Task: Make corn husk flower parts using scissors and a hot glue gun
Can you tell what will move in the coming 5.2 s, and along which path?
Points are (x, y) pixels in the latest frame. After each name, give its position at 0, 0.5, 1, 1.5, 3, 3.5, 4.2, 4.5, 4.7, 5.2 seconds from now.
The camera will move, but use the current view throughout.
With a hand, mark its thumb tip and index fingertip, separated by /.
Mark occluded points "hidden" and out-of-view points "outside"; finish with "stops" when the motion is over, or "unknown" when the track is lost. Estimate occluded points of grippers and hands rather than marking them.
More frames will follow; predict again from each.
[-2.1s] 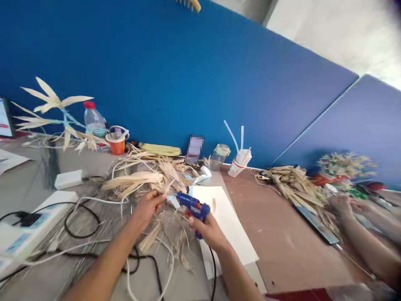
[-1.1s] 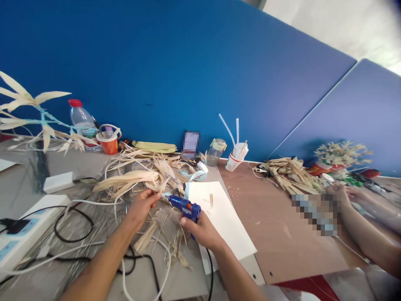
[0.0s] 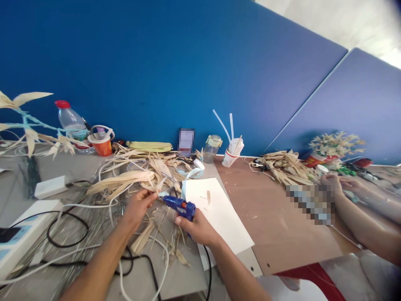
blue hot glue gun: (182, 207) (185, 208) (192, 205) (199, 204) (202, 203) stops
corn husk sprig on a wire stem with light blue tape: (157, 194) (157, 194) (156, 194) (159, 196) (163, 201) (162, 201) (165, 201) (163, 200) (164, 200) (159, 196)
left hand: (160, 193)/(158, 194) (160, 193)/(157, 194) (159, 193)/(157, 194) (161, 198)/(162, 193) (164, 199)/(165, 199) (165, 199)/(163, 200) (166, 201)/(167, 197) (165, 199)/(166, 199) (166, 200)/(167, 200) (162, 195)/(161, 197)
right hand: (176, 218)/(179, 221) (177, 218)/(179, 221) (183, 214)/(187, 213) (203, 205)/(201, 194) (167, 205)/(163, 205) (163, 204)/(165, 207) (166, 206)/(165, 208) (169, 203)/(168, 201) (174, 196)/(172, 196) (187, 189)/(184, 182)

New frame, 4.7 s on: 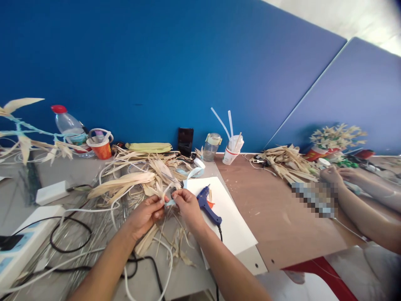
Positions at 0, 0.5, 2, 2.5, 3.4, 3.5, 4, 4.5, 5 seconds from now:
corn husk sprig on a wire stem with light blue tape: (165, 201) (160, 197) stops
left hand: (167, 201)/(168, 201) (163, 196)/(162, 198) (162, 194)/(162, 198) stops
right hand: (175, 196)/(173, 197) (188, 189)/(185, 182) (175, 143)/(193, 139) (176, 142)/(195, 140) (180, 146)/(194, 141) (176, 146)/(192, 141) (177, 142)/(192, 140) (178, 141)/(191, 142) (183, 145)/(193, 138)

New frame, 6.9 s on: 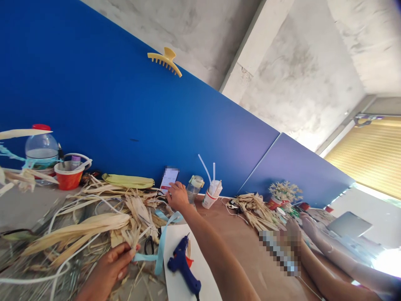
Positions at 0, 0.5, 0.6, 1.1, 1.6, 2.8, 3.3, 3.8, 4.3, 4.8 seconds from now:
corn husk sprig on a wire stem with light blue tape: (135, 252) (135, 251) (134, 251) (139, 256) (140, 265) (141, 269) (142, 273) (142, 271) (139, 278) (140, 276)
left hand: (139, 247)/(136, 253) (141, 248)/(136, 254) (141, 247)/(137, 252) (143, 256)/(142, 253) (146, 261)/(145, 260) (148, 258)/(140, 269) (149, 261)/(142, 271) (148, 256)/(144, 267) (141, 268)/(137, 277) (150, 263)/(140, 275)
right hand: (167, 193)/(168, 193) (164, 196)/(165, 196) (165, 195)/(165, 195) (153, 245)/(146, 247) (144, 270)/(151, 275) (146, 287)/(148, 286) (146, 290)/(148, 289) (145, 289)/(150, 287) (150, 289)/(152, 285) (145, 290)/(149, 289)

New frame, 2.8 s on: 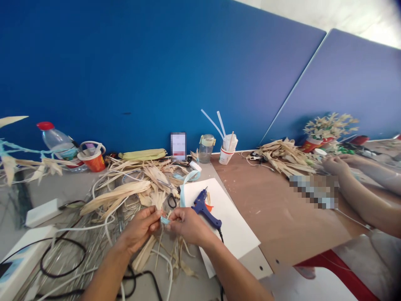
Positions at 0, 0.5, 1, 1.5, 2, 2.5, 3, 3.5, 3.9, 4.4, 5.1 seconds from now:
left hand: (165, 210)/(163, 217) (164, 212)/(163, 218) (163, 208)/(164, 216) (156, 217)/(158, 223) (167, 213)/(162, 221) (169, 210)/(162, 216) (165, 213)/(161, 213) (165, 217)/(166, 212) (167, 217)/(165, 216) stops
right hand: (170, 228)/(170, 227) (168, 230)/(170, 229) (167, 229)/(171, 228) (166, 230)/(171, 226) (167, 230)/(170, 229) (166, 231)/(167, 231) (166, 227)/(171, 227) (164, 228)/(169, 228) (168, 226)/(172, 227) (169, 224)/(173, 225) (173, 218)/(179, 220)

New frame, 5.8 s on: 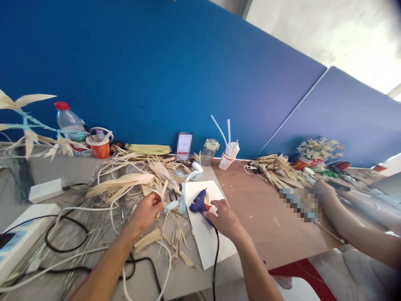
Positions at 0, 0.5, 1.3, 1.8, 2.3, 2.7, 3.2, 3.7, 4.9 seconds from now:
blue hot glue gun: (200, 204) (205, 200) (193, 214) (189, 216) (187, 218) (188, 217) (189, 218) (189, 217) (209, 205)
corn husk sprig on a wire stem with light blue tape: (165, 206) (165, 205) (162, 202) (162, 201) stops
right hand: (207, 212)/(209, 205) (208, 207)/(207, 203) (187, 224)/(184, 219) (184, 228)/(186, 224) (182, 230)/(186, 225) (183, 229)/(187, 226) (183, 230)/(190, 228) (183, 229)/(191, 228) (203, 212)/(209, 209)

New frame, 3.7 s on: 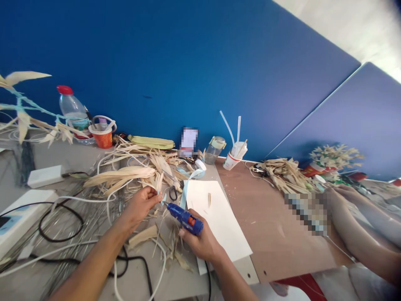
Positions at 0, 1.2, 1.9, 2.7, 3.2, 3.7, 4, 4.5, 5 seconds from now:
blue hot glue gun: (187, 219) (210, 207) (205, 211) stops
left hand: (165, 196)/(159, 195) (165, 195)/(158, 194) (165, 201)/(163, 199) (166, 196)/(159, 199) (166, 195)/(161, 197) (160, 193)/(152, 196) (158, 190)/(153, 194) (158, 190)/(154, 198) (157, 190)/(157, 187)
right hand: (180, 230)/(188, 230) (203, 213)/(209, 210) (168, 208)/(164, 203) (166, 211)/(169, 217) (165, 212)/(168, 217) (168, 209)/(172, 213) stops

